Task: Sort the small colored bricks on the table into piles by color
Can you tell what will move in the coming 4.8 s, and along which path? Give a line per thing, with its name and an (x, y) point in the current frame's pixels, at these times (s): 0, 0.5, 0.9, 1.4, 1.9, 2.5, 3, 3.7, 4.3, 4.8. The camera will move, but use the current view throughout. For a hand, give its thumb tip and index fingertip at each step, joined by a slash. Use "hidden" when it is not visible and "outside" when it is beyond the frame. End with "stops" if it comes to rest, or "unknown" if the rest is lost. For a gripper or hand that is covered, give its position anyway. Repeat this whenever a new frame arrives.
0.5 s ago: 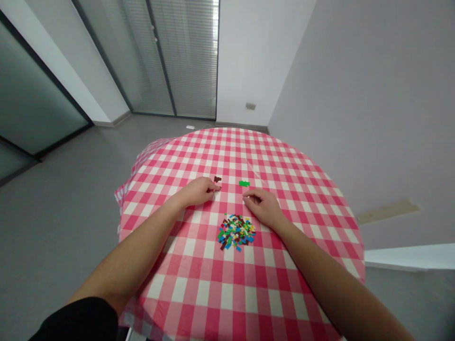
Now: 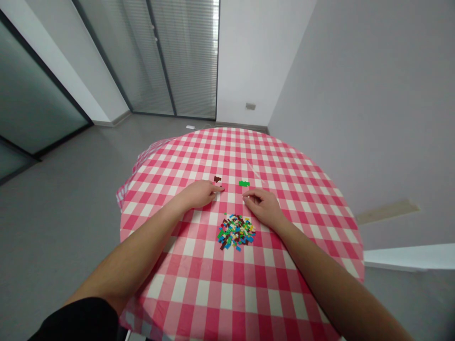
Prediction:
small brown brick: hidden hidden hidden hidden hidden hidden (243, 220) (239, 199) (235, 200) (237, 197)
right hand: (247, 198)/(243, 198) (247, 199)/(243, 197) (246, 199)/(243, 198) (244, 217)/(240, 219) (249, 222)/(241, 222) (245, 223)/(239, 221) (246, 222)/(242, 220) (240, 203)/(241, 203) (239, 204)/(235, 203) (241, 199)/(238, 199)

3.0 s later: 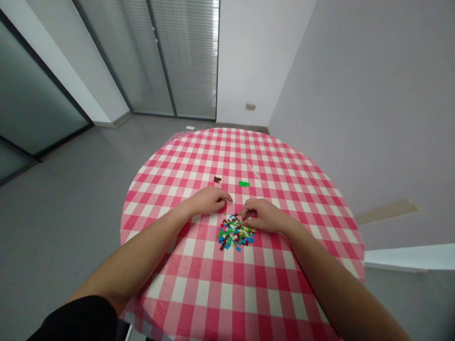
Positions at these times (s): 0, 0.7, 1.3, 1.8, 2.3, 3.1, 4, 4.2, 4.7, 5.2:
small brown brick: (242, 221) (239, 199) (235, 200) (237, 197) (238, 198) (238, 196) (237, 196) (238, 196) (238, 196) (232, 196)
left hand: (223, 202)/(232, 203) (236, 202)/(238, 200) (229, 197)/(234, 200) (235, 199)/(238, 203) (238, 201)/(239, 203) (237, 200)/(237, 196) (237, 197)/(237, 200) (238, 198)/(238, 201) (237, 198)/(238, 198) (229, 196)/(230, 198)
right hand: (246, 223)/(242, 221) (240, 203)/(240, 203) (239, 205)/(235, 203) (241, 199)/(237, 199) stops

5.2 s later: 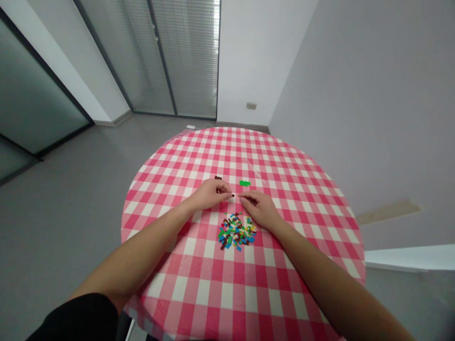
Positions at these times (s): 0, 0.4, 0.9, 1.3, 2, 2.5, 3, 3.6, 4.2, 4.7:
small brown brick: (233, 195) (218, 189) (217, 191) (220, 189) stops
left hand: (230, 195)/(231, 198) (216, 190)/(218, 193) (215, 190)/(218, 191) (217, 189)/(216, 191) (218, 185)/(221, 187) (219, 185)/(222, 187) (218, 186)/(221, 188) stops

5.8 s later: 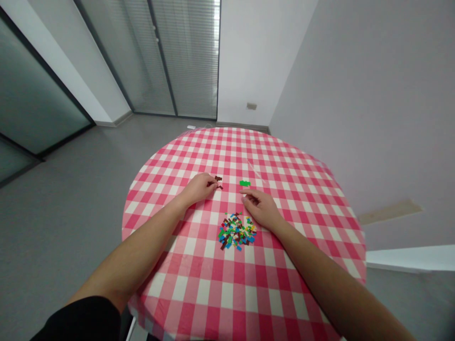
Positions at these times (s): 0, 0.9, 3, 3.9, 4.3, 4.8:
left hand: (217, 184)/(220, 188) (215, 180)/(215, 185) (224, 195)/(229, 195) (228, 209)/(229, 210) (228, 209)/(229, 210) (233, 206)/(233, 209)
right hand: (244, 198)/(239, 193) (244, 199)/(239, 193) (239, 216)/(233, 216) (242, 214)/(235, 215) (238, 216)/(234, 218) (242, 206)/(239, 208)

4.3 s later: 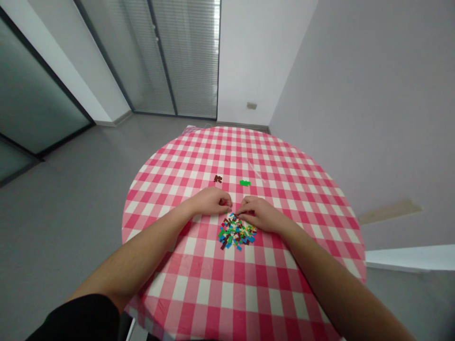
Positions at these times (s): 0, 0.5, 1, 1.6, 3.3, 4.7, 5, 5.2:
small brown brick: (237, 214) (240, 205) (238, 208) (239, 209) hidden (220, 181) stops
left hand: (228, 209)/(229, 210) (233, 206)/(233, 209) (235, 209)/(238, 209) (238, 210)/(240, 210) unknown
right hand: (239, 216)/(234, 218) (242, 206)/(239, 208) (241, 209)/(238, 209) (238, 208)/(241, 209) (243, 203)/(241, 207) (238, 216)/(233, 216) (240, 219)/(235, 219) (241, 219)/(238, 220)

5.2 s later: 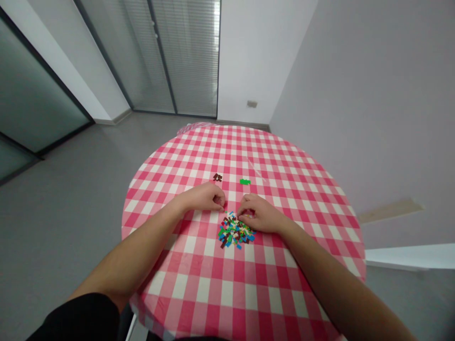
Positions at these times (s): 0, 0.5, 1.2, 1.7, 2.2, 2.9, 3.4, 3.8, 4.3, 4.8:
tiny reddish-brown brick: hidden (227, 218) (232, 203) (236, 201) (237, 203) (220, 188) (213, 185) stops
left hand: (222, 210)/(221, 210) (222, 219)/(227, 221) (230, 204)/(229, 208) (235, 205)/(235, 202) (237, 207)/(234, 203) (221, 189)/(220, 190) (212, 185)/(213, 186) (212, 187)/(213, 188) (210, 188)/(213, 188) (213, 184)/(213, 188)
right hand: (241, 217)/(238, 218) (241, 214)/(239, 217) (241, 210)/(240, 213) (240, 204)/(238, 203) (241, 205)/(239, 205) (243, 201)/(239, 200) stops

